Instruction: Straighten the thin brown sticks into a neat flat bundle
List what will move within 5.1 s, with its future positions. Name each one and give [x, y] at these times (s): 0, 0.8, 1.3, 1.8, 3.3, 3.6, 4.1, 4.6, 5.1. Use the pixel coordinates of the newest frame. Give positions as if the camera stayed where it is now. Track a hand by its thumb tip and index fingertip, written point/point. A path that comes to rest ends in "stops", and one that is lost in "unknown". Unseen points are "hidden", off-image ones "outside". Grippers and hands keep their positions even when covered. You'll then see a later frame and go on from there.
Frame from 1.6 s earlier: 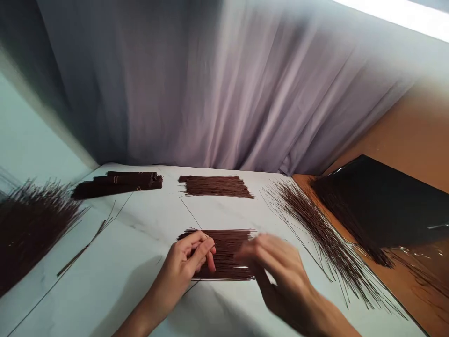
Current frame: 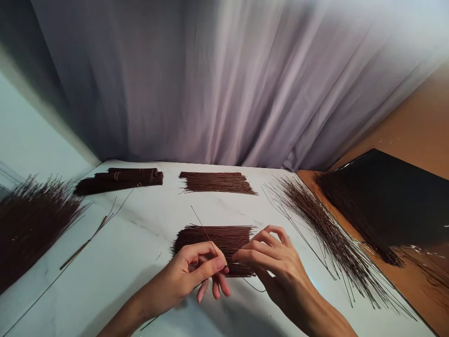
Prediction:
twisted pair of thin brown sticks: [220, 260] [215, 270] [221, 262] [220, 253] [217, 263] [212, 257] stops
left hand: [225, 254]/[223, 272] [220, 262]/[220, 272] [217, 243]/[226, 270] [223, 281]/[225, 257] [225, 260]/[219, 269] [219, 250]/[213, 259] [217, 248]/[209, 257] [217, 252]/[211, 260] [218, 253]/[211, 262]
right hand: [247, 252]/[231, 257] [247, 264]/[233, 269] [245, 259]/[233, 264] [243, 258]/[229, 257] [226, 238]/[214, 231] [244, 241]/[240, 251] [256, 247]/[252, 245] [254, 239]/[249, 242] [259, 238]/[252, 231]

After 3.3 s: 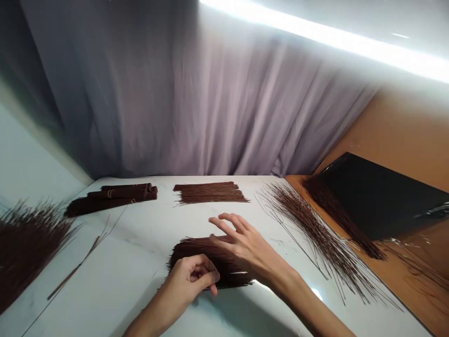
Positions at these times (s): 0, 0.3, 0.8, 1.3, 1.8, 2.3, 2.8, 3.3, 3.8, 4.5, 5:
twisted pair of thin brown sticks: [213, 273] [208, 268] [207, 267] [207, 266] [207, 269] [206, 260] [208, 265] [206, 263] [205, 261] [230, 232] [296, 233]
left hand: [220, 269]/[215, 279] [214, 260]/[209, 270] [212, 258]/[205, 268] [212, 262]/[206, 271] [213, 263]/[206, 273] [208, 250]/[202, 263] [211, 255]/[204, 267] [209, 254]/[203, 267] [210, 253]/[204, 265] [224, 225]/[224, 232] [205, 266]/[208, 270]
right hand: [220, 246]/[209, 241] [238, 249]/[235, 259] [249, 253]/[245, 252] [247, 245]/[243, 249] [251, 244]/[244, 238] [243, 250]/[244, 258] [242, 245]/[242, 250] [249, 245]/[243, 237] [258, 231]/[251, 222] [237, 246]/[233, 254] [295, 232]/[293, 234]

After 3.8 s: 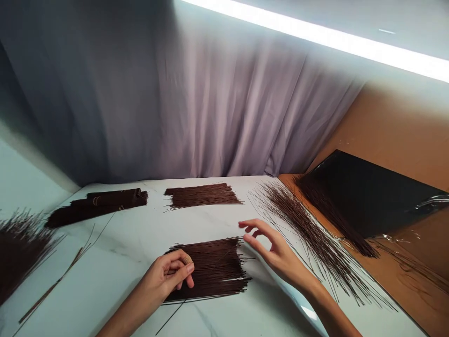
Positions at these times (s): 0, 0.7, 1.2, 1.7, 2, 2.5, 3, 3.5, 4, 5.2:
twisted pair of thin brown sticks: [193, 271] [219, 238] [288, 234] [326, 237] hidden hidden hidden hidden hidden hidden
thin brown stick: hidden hidden hidden [194, 258] [198, 246] [186, 252] [182, 245] [187, 247] [181, 245] [195, 241]
thin brown stick: hidden hidden hidden hidden hidden hidden [210, 200] [208, 200] [209, 221] [193, 239]
left hand: [198, 262]/[192, 274] [212, 232]/[213, 238] [194, 275]/[198, 279] [179, 276]/[200, 262] [187, 259]/[201, 247] [175, 257]/[187, 250] [174, 249]/[184, 245] [185, 249]/[189, 245] [181, 248]/[182, 241] [198, 237]/[198, 253]
right hand: [247, 235]/[241, 226] [225, 253]/[222, 261] [286, 234]/[285, 236] [323, 237]/[327, 234] [238, 220]/[235, 215] [210, 198]/[210, 191] [232, 198]/[228, 202] [227, 197]/[226, 199] [225, 226]/[224, 229] [225, 260]/[221, 266]

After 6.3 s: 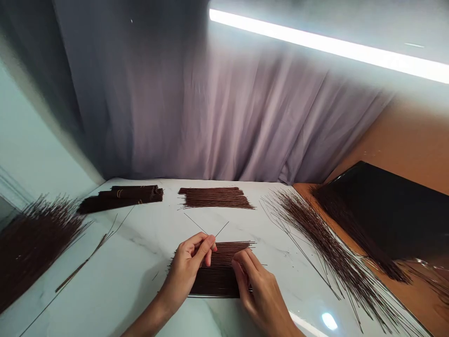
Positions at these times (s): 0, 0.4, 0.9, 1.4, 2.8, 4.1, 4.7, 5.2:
thin brown stick: [213, 240] [214, 242] [216, 252] [213, 255] [209, 266] [212, 265] [211, 267] [228, 255]
thin brown stick: [210, 238] [212, 240] [213, 245] [210, 249] [200, 262] [210, 265] [210, 266] [230, 255]
left hand: [215, 235]/[216, 254] [217, 238]/[217, 259] [224, 253]/[220, 277] [218, 252]/[213, 278] [215, 258]/[211, 270] [218, 260]/[211, 273] [217, 261]/[209, 273] [236, 246]/[231, 251]
right hand: [238, 263]/[234, 271] [237, 260]/[234, 270] [245, 284]/[242, 299] [243, 267]/[241, 280] [237, 273]/[239, 281] [248, 236]/[239, 228] [263, 228]/[256, 221] [221, 285]/[218, 296]

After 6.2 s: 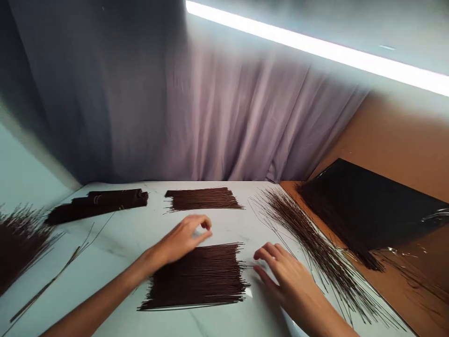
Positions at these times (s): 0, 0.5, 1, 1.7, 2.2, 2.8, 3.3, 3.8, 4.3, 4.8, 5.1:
thin brown stick: hidden hidden [208, 246] [192, 258] [190, 253] [194, 244] stops
thin brown stick: hidden hidden hidden hidden [209, 205] [192, 242] stops
left hand: [209, 229]/[210, 230] [209, 256]/[209, 260] [204, 249]/[210, 255] [191, 256]/[193, 258] [191, 252]/[192, 253] [195, 239]/[194, 258] [196, 241]/[197, 256] [195, 242]/[199, 258] [196, 242]/[199, 259] stops

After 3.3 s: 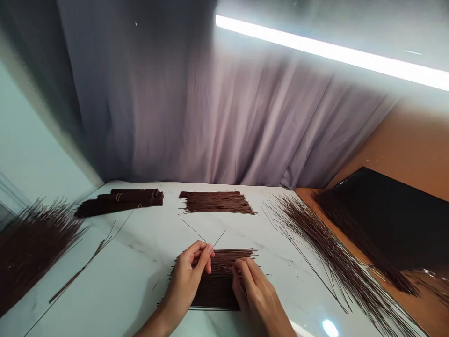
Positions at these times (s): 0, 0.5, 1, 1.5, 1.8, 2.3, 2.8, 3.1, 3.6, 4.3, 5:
thin brown stick: [211, 247] [212, 249] [212, 248] [212, 248] [213, 250] [216, 259] [211, 251] [215, 263] [215, 270] [215, 279] [217, 275]
thin brown stick: [209, 244] [209, 246] [210, 246] [209, 245] [210, 247] [211, 251] [209, 247] [207, 256] [205, 263] [213, 279] [217, 275]
left hand: [214, 244]/[215, 259] [214, 245]/[216, 260] [215, 245]/[216, 262] [213, 245]/[214, 262] [215, 247]/[215, 264] [222, 259]/[218, 282] [217, 253]/[211, 276] [215, 257]/[219, 276] [218, 263]/[213, 275] [222, 274]/[213, 286] [222, 270]/[215, 280]
right hand: [238, 270]/[231, 272] [239, 272]/[232, 275] [240, 272]/[233, 274] [238, 272]/[230, 275] [238, 273]/[232, 278] [243, 281]/[242, 292] [235, 265]/[235, 278] [237, 265]/[240, 277] [242, 271]/[243, 280] [220, 248]/[210, 243] [265, 257]/[265, 265]

